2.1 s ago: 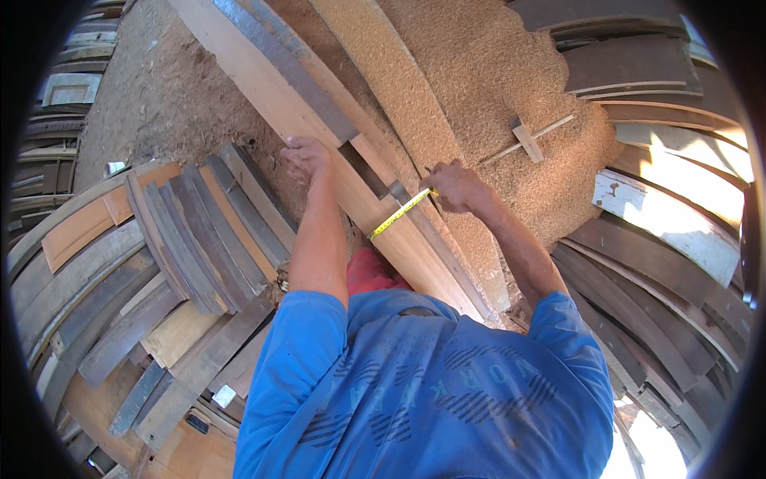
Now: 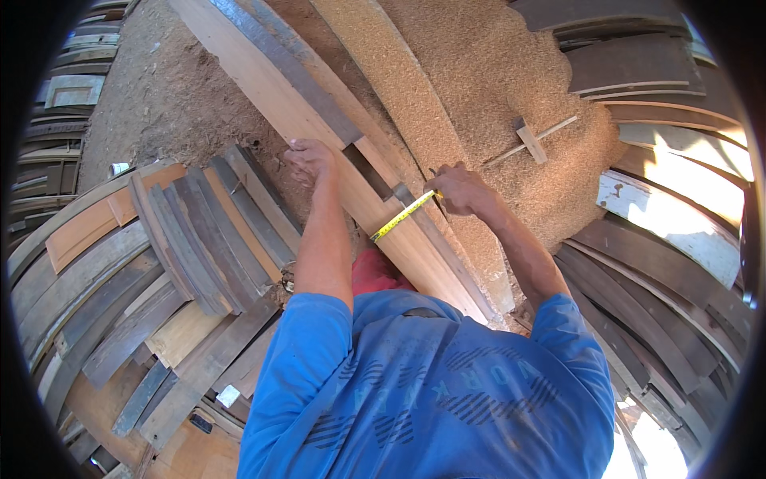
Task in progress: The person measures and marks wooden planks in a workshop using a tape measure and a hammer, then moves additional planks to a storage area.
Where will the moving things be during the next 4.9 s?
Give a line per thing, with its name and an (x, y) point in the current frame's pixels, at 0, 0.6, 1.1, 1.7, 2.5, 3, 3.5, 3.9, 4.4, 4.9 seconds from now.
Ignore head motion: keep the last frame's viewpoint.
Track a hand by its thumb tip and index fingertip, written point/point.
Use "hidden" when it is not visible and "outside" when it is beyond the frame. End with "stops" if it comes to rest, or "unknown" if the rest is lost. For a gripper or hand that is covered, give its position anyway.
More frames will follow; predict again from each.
yellow and black tape measure: (440, 194) (440, 195) (440, 194) (441, 195) (441, 195) (438, 214) (447, 240) (434, 250) (448, 254) (450, 278)
long light-brown wooden plank: (339, 176) (339, 176) (339, 176) (339, 177) (340, 177) (340, 175) (341, 174) (336, 168) (332, 150) (343, 141)
left hand: (295, 142)/(296, 155) (295, 141)/(296, 155) (294, 143)/(296, 156) (294, 143)/(296, 156) (295, 142)/(297, 155) (296, 142)/(297, 156) (298, 142)/(298, 156) (297, 142)/(298, 154) (300, 137)/(298, 148) (319, 128)/(309, 138)
right hand: (448, 198)/(427, 190) (448, 198)/(427, 189) (448, 198)/(427, 189) (447, 199)/(428, 191) (447, 199)/(429, 192) (441, 223)/(430, 208) (444, 254)/(448, 217) (428, 263)/(438, 228) (439, 262)/(463, 232) (441, 283)/(467, 267)

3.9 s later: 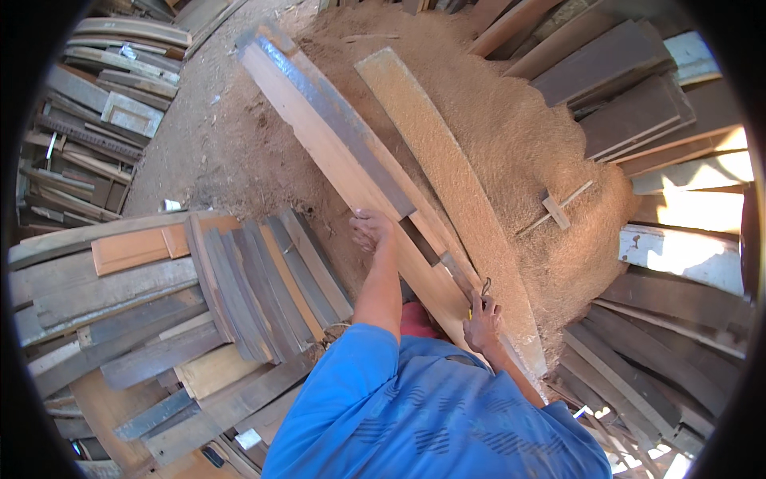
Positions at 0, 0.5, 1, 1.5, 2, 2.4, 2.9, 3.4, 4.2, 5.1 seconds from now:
yellow and black tape measure: (473, 313) (485, 315) (486, 338) (478, 362) (460, 408) (460, 408) (460, 408) (460, 408) (488, 331) (500, 326)
long light-brown wooden plank: (390, 237) (387, 222) (397, 214) (392, 212) (402, 211) (395, 212) (396, 210) (392, 212) stops
left hand: (358, 212)/(357, 222) (360, 207)/(356, 217) (377, 201)/(367, 209) (382, 215)/(370, 214) (403, 224)/(391, 217) (400, 225)/(389, 224) (397, 226)/(389, 222) (395, 226)/(388, 221) (396, 228)/(380, 219) (401, 229)/(375, 222)
right hand: (467, 323)/(477, 292) (477, 323)/(499, 295) (478, 343)/(501, 327) (480, 329)/(505, 317) unknown

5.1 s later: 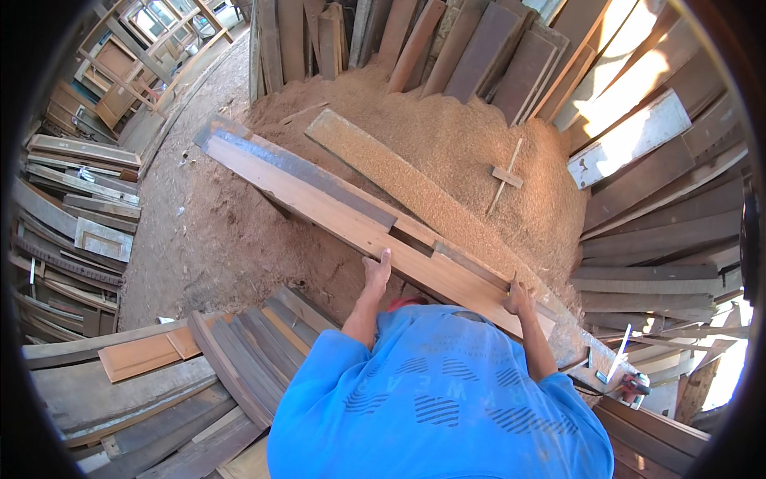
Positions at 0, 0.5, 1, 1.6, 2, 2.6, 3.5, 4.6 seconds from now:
yellow and black tape measure: (512, 296) (510, 292) (505, 300) (505, 298) (487, 298) (480, 324) (527, 376) (543, 394)
long light-brown wooden plank: (381, 243) (379, 244) (375, 250) (377, 250) (376, 249) (370, 248) (404, 264) (420, 272)
left hand: (389, 250)/(364, 258) (386, 249)/(382, 255) (381, 253)/(377, 259) (383, 252)/(378, 260) (378, 254)/(376, 270) (375, 247)/(375, 260) (435, 282)/(423, 289) (471, 308)/(464, 310)
right hand: (507, 300)/(513, 285) (506, 296)/(508, 285) (500, 305)/(505, 293) (500, 306)/(510, 283) (486, 304)/(499, 286) (494, 311)/(483, 313) (534, 382)/(534, 370) (554, 390)/(553, 388)

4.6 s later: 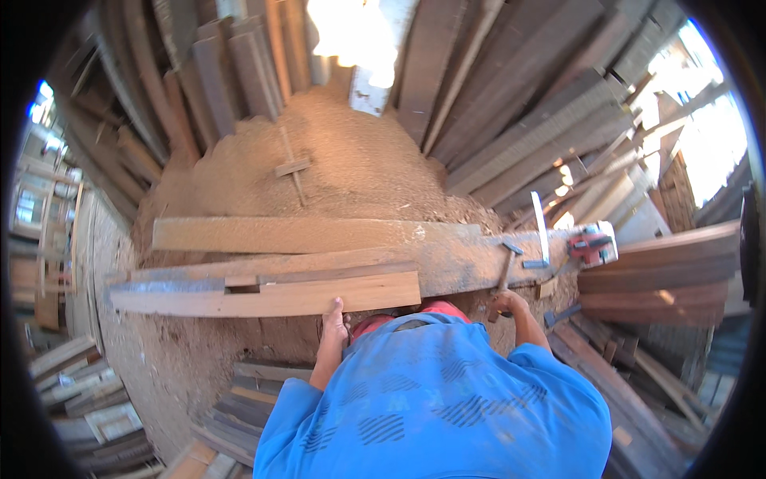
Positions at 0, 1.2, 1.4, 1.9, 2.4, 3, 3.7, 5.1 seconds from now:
left hand: (338, 295)/(339, 300) (384, 342)/(387, 340) (398, 362)/(403, 363) (434, 382)/(436, 381) (418, 395)/(422, 392) (409, 405)/(413, 398) (425, 388)/(429, 387) outside
right hand: (493, 308)/(493, 305) (394, 273)/(378, 261) (389, 293)/(366, 280) (377, 288)/(359, 269) (376, 290)/(357, 266) (306, 283)/(286, 264) (309, 295)/(290, 280) (329, 443)/(323, 434)

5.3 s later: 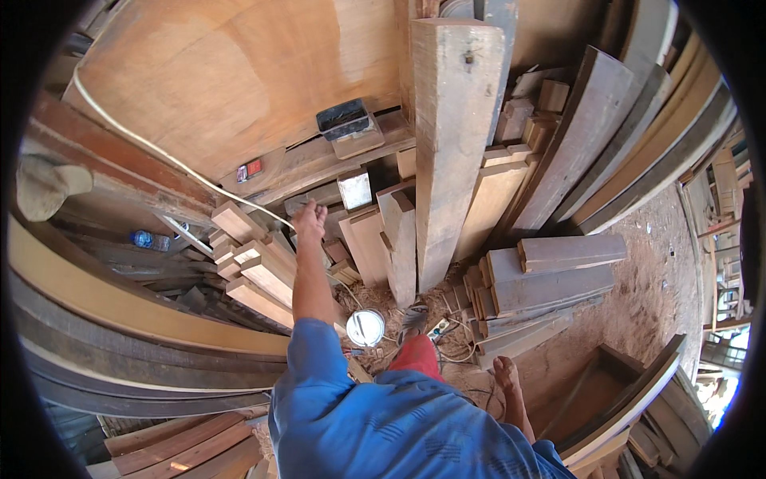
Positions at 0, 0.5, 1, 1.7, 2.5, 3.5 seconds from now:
left hand: (312, 198)/(312, 201) (283, 179)/(287, 182) (297, 199)/(302, 199) (439, 108)/(406, 91) (438, 106)/(401, 85) (572, 73)/(542, 52)
right hand: (495, 359)/(498, 358) (499, 359)/(499, 361) (491, 340)/(491, 342) (491, 364)/(486, 369) (490, 366)/(484, 368) (456, 434)/(446, 437)

